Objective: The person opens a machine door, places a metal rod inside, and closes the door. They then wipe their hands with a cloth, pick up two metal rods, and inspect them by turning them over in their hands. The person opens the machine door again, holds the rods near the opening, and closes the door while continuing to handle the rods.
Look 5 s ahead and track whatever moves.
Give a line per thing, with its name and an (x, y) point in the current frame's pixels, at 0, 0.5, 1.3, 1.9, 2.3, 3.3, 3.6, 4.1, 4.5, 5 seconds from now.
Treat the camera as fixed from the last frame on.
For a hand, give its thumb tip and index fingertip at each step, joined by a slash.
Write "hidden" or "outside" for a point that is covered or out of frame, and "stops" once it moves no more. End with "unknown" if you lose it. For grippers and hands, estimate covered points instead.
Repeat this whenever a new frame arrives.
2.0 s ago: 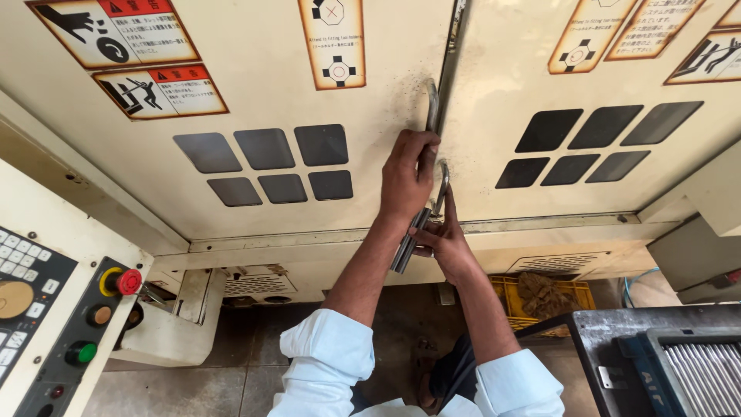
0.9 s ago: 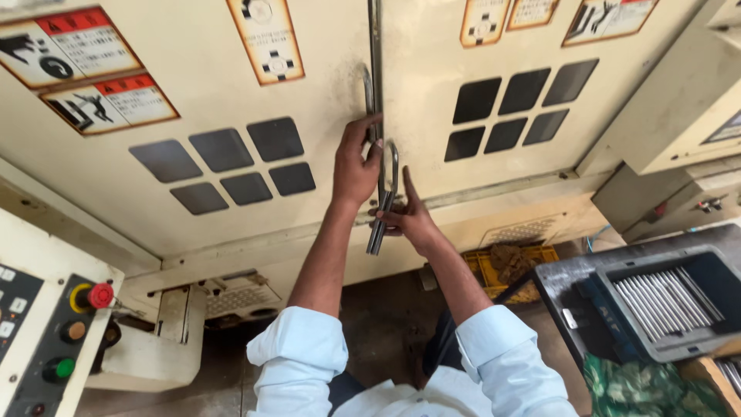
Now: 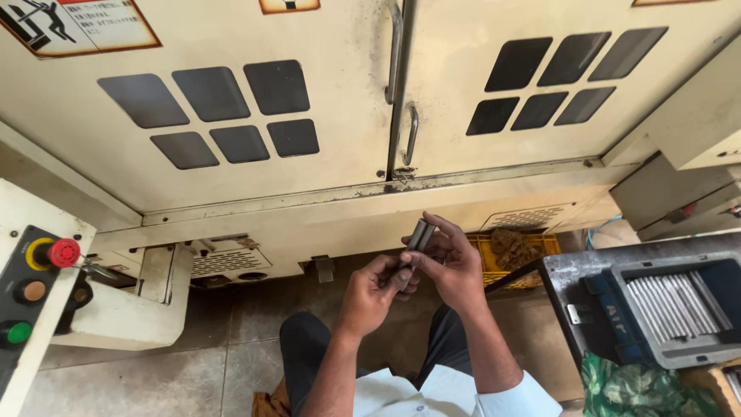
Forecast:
pair of steel rods: (415, 247) (416, 256) (421, 262) (416, 261) (414, 268) (413, 263) (415, 262) (415, 286) (416, 282) (410, 267)
left hand: (407, 271)/(409, 269) (409, 272)/(417, 270) (410, 311)/(417, 280) (403, 309)/(411, 286) (400, 313)/(408, 294) (405, 292)/(397, 276) (403, 287)/(401, 274) (395, 282)/(396, 266) (399, 287)/(400, 270) (410, 292)/(406, 280)
right hand: (409, 255)/(425, 213) (417, 254)/(432, 211) (425, 248)/(437, 217) (425, 250)/(431, 214) (419, 255)/(426, 220) (409, 265)/(429, 221) (408, 273)/(409, 251) (401, 300)/(398, 275) (405, 296)/(402, 271) (413, 252)/(411, 233)

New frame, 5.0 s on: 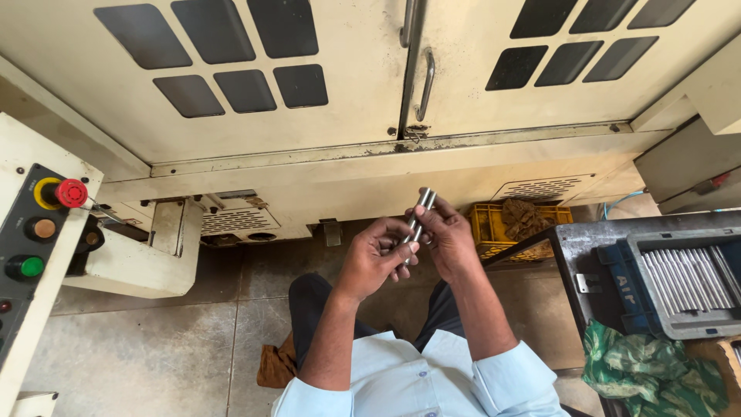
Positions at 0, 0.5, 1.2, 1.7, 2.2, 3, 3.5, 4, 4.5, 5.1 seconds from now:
pair of steel rods: (417, 222) (414, 237) (413, 233) (414, 226) (419, 216) (416, 215) (420, 215) (422, 218) (422, 215) (427, 212)
left hand: (415, 246)/(412, 234) (410, 245)/(415, 219) (409, 239)/(416, 213) (413, 236)/(415, 209) (410, 240)/(416, 235) (407, 237)/(411, 227) (410, 239)/(416, 238) (414, 241)/(419, 239) (414, 239)/(418, 240) (420, 238)/(427, 237)
right hand: (420, 208)/(420, 190) (413, 216)/(401, 211) (418, 206)/(407, 203) (424, 199)/(417, 190) (417, 212)/(445, 169) (415, 219)/(416, 198) (419, 219)/(419, 199) stops

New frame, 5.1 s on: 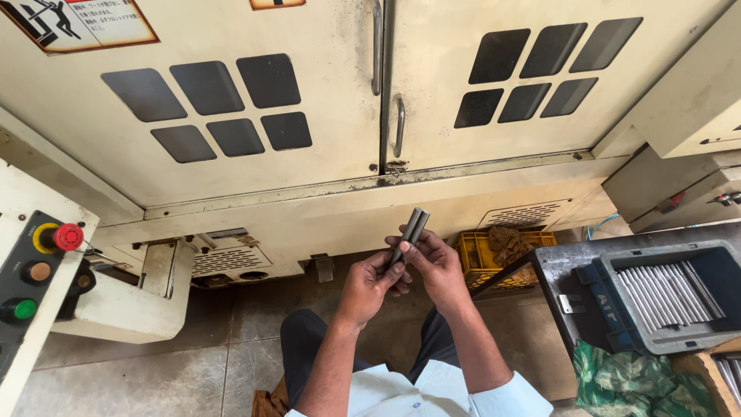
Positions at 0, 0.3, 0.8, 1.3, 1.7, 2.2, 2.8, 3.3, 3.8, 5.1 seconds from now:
pair of steel rods: (406, 240) (405, 241) (405, 248) (373, 273) (375, 275) (376, 249) (394, 74) (402, 60) stops
left hand: (401, 265)/(408, 264) (400, 266)/(407, 266) (402, 278)/(405, 274) (396, 295)/(400, 278) (397, 295)/(399, 290) (392, 253)/(395, 260) (388, 74)/(367, 25) (409, 30)/(388, 45) (400, 50)/(396, 46) (400, 53)/(397, 49)
right hand: (407, 245)/(403, 231) (405, 244)/(401, 231) (411, 242)/(402, 233) (372, 282)/(365, 271) (375, 278)/(362, 273) (379, 258)/(367, 237) (396, 118)/(406, 95) (394, 108)/(395, 106) stops

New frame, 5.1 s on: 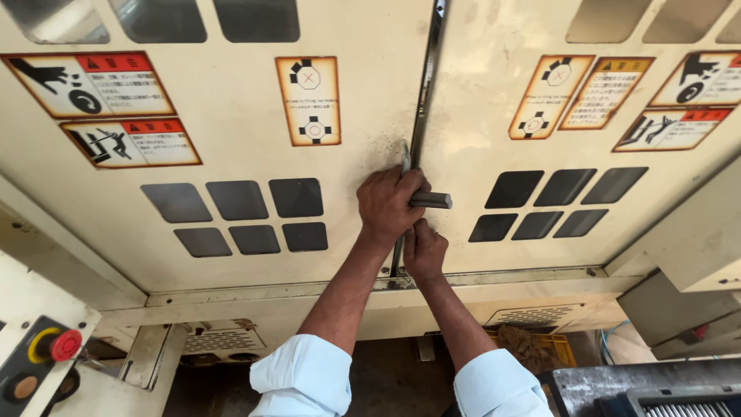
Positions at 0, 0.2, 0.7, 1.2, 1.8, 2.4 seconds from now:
left hand: (421, 190)/(419, 188) (425, 185)/(418, 185) (428, 188)/(420, 183) (428, 180)/(413, 189) (428, 177)/(415, 191) (425, 191)/(420, 189)

